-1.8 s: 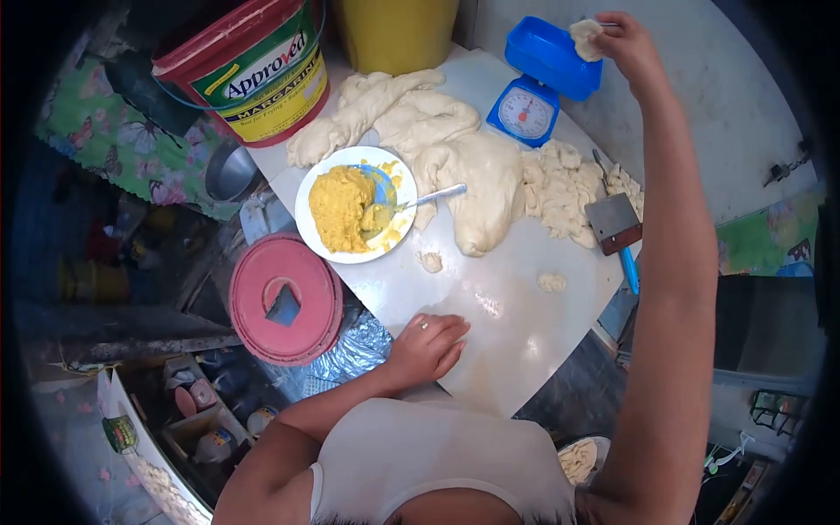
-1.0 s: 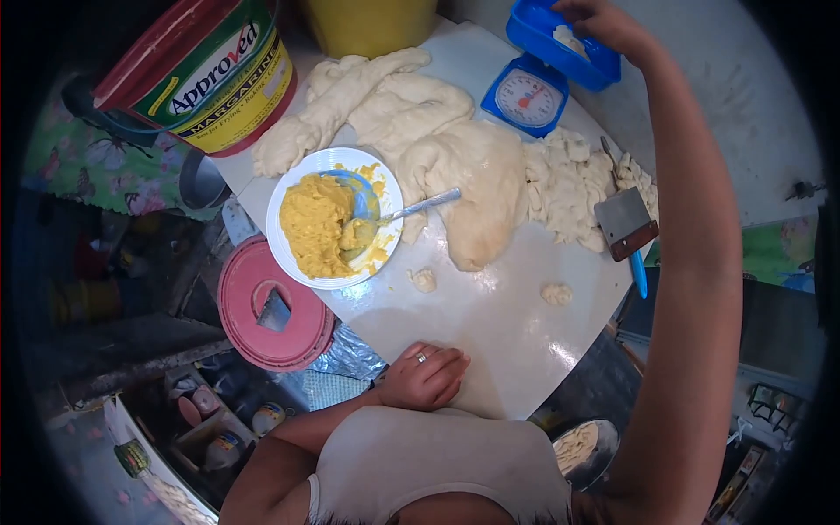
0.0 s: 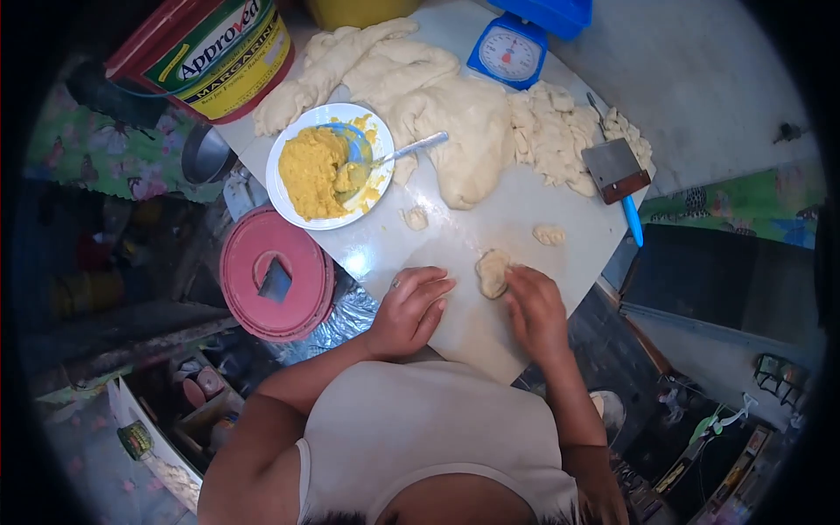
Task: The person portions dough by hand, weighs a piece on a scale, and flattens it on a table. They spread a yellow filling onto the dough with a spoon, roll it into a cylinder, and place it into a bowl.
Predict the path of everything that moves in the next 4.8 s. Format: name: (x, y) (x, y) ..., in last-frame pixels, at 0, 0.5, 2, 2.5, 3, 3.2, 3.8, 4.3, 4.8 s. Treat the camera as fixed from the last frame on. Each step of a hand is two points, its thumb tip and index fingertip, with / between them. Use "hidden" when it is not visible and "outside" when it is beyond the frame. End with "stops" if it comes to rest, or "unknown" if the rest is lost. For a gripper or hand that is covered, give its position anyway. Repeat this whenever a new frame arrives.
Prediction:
palm-sized dough piece: (493, 273) (482, 272) (463, 308) (468, 306) (472, 306) (463, 309) (458, 325) (458, 308) (457, 308)
left hand: (443, 304)/(453, 281) (448, 292)/(451, 263) (449, 380)/(456, 319) (462, 336)/(459, 286) (476, 330)/(475, 278) (480, 368)/(466, 315) (475, 356)/(445, 308) (469, 367)/(439, 323) (482, 384)/(457, 335)
right hand: (499, 303)/(502, 270) (484, 301)/(474, 272) (458, 349)/(467, 297) (461, 377)/(460, 329) (465, 389)/(457, 341) (470, 344)/(474, 291) (439, 307)/(423, 268) (485, 376)/(472, 334) (485, 367)/(475, 318)

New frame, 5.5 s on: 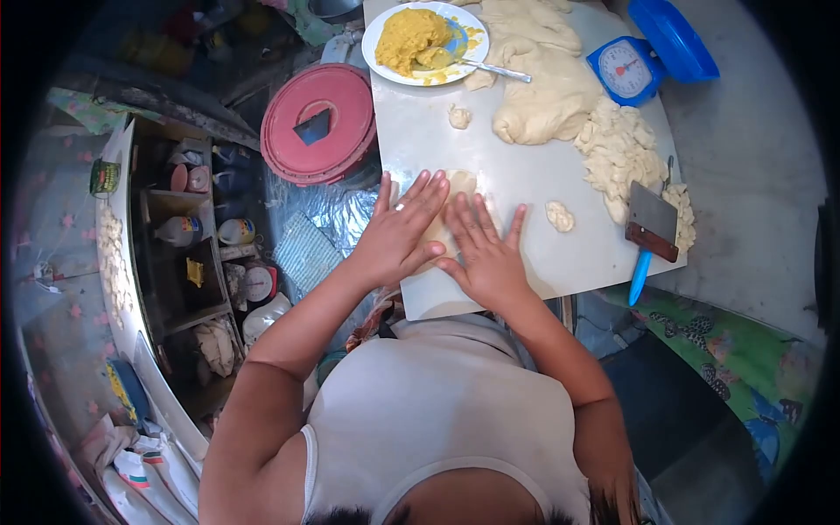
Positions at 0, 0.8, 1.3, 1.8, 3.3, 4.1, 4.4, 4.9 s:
metal spoon: (475, 64) (475, 64) (475, 64) (464, 62) (463, 60) (472, 54) (459, 64) (487, 77)
left hand: (444, 241)/(439, 182) (452, 207)/(459, 164) (443, 214)/(440, 158) (422, 260)/(416, 193) (428, 306)/(444, 253) (430, 294)/(432, 240) (431, 291)/(433, 240) (428, 287)/(416, 227)
right hand: (441, 258)/(452, 207) (455, 229)/(470, 183) (456, 199)/(467, 157) (498, 87)/(492, 68) (499, 61)/(489, 56) (507, 59)/(497, 53) (491, 76)/(477, 63) (514, 112)/(508, 96)

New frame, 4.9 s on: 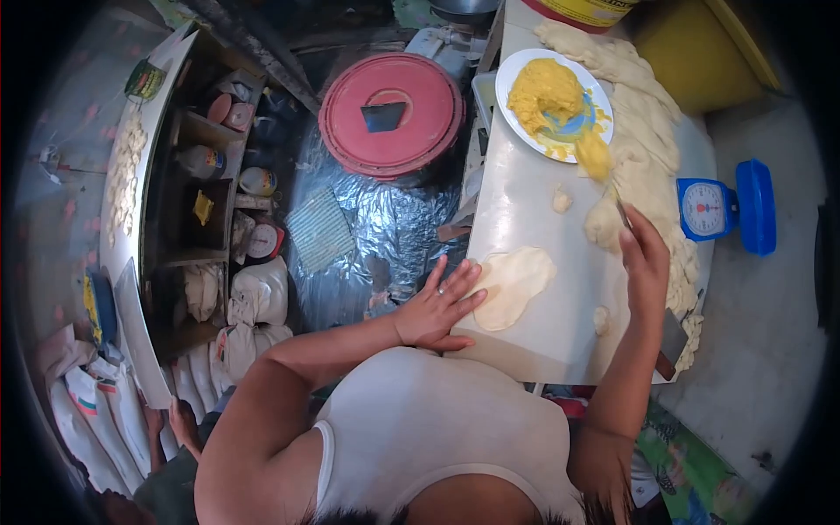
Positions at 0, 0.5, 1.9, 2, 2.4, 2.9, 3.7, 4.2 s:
palm-sized dough piece: (509, 286) (511, 284) (511, 284) (511, 284) (511, 284) (514, 283) (527, 277) (521, 278)
metal spoon: (613, 188) (534, 317) (532, 304) (520, 306) (544, 323) (595, 233) (592, 146) (592, 146)
left hand: (471, 345)/(486, 293) (467, 351)/(469, 286) (461, 341)/(446, 281) (463, 340)/(448, 282) (463, 337)/(451, 283) (473, 334)/(480, 328) (512, 285)/(512, 277) (486, 298)/(494, 280)
right hand: (621, 232)/(619, 211) (560, 345)/(558, 334) (557, 324)/(551, 312) (550, 323)/(543, 311) (571, 347)/(568, 337) (600, 272)/(599, 263) (526, 304)/(534, 296) (521, 315)/(531, 300)

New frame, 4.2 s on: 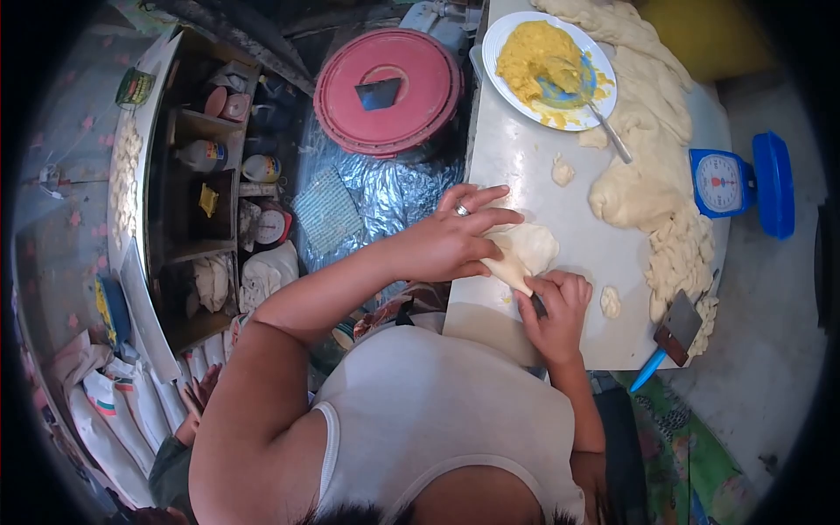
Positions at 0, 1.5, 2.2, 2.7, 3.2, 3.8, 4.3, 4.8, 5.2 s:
palm-sized dough piece: (520, 257) (527, 249) (532, 242) (539, 235) (552, 224) (563, 219) (542, 259) (551, 249) (550, 230)
left hand: (482, 279)/(490, 260) (508, 233)/(499, 222) (510, 229)/(510, 216) (523, 232)/(525, 214) (532, 222)/(543, 204) (544, 222)/(557, 203) (521, 262)/(536, 240) (530, 248)/(553, 227) (534, 232)/(556, 209)
right hand: (521, 297)/(530, 281) (536, 276)/(540, 261) (546, 272)/(554, 257) (548, 258)/(557, 235) (557, 245)/(570, 225) (562, 237)/(575, 217) (551, 273)/(564, 251) (556, 264)/(571, 235) (557, 249)/(565, 227)

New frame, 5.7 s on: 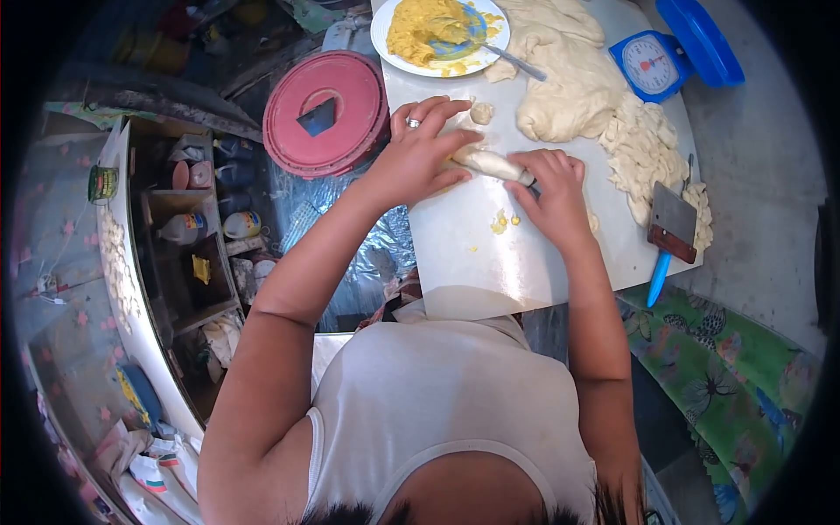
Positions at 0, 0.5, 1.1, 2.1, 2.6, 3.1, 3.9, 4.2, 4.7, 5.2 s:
palm-sized dough piece: (491, 164) (497, 152) (497, 150) (498, 154) (500, 153) (508, 158) (525, 177) (524, 173) (521, 175) (529, 176)
left hand: (465, 167)/(476, 142) (462, 160)/(470, 134) (468, 150)/(469, 132) (473, 158)/(474, 141) (475, 157)/(478, 139) (472, 159)/(476, 146) (487, 177)/(492, 165) (476, 169)/(478, 161) (463, 170)/(476, 152) (484, 174)/(493, 165)
right hand: (512, 183)/(512, 158) (518, 178)/(522, 153) (515, 162)/(516, 142) (520, 175)/(523, 143) (521, 172)/(522, 150) (539, 177)/(538, 164) (544, 202)/(550, 180) (555, 199)/(559, 182) (552, 203)/(557, 181) (567, 204)/(569, 188)

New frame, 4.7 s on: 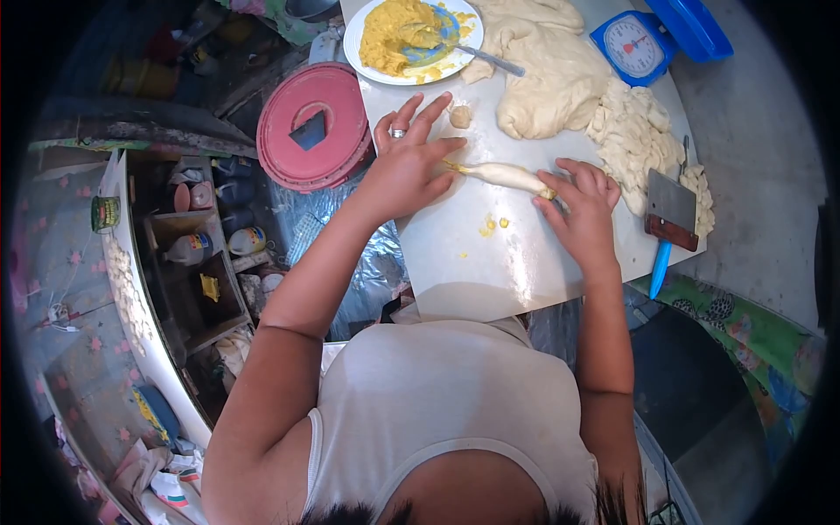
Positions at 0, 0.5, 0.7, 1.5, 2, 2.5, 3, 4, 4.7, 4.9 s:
palm-sized dough piece: (505, 176) (514, 176) (512, 179) (492, 202) (450, 212) (472, 311) (454, 286) (463, 276) (548, 286) (522, 294)
left hand: (446, 176)/(457, 157) (469, 178)/(476, 168) (463, 178)/(469, 169) (445, 197)/(448, 187) (430, 216)/(428, 210) (451, 315)/(457, 306) (422, 276)/(430, 261) (444, 285)/(449, 260) (522, 288)/(521, 284) (501, 284)/(505, 275)
right hand: (540, 202)/(543, 178) (557, 201)/(557, 184) (554, 201)/(555, 191) (541, 228)/(548, 221) (540, 223)/(544, 213) (515, 275)/(536, 233) (548, 248)/(619, 205) (472, 299)/(473, 260) (560, 305)/(563, 282) (519, 315)/(529, 276)

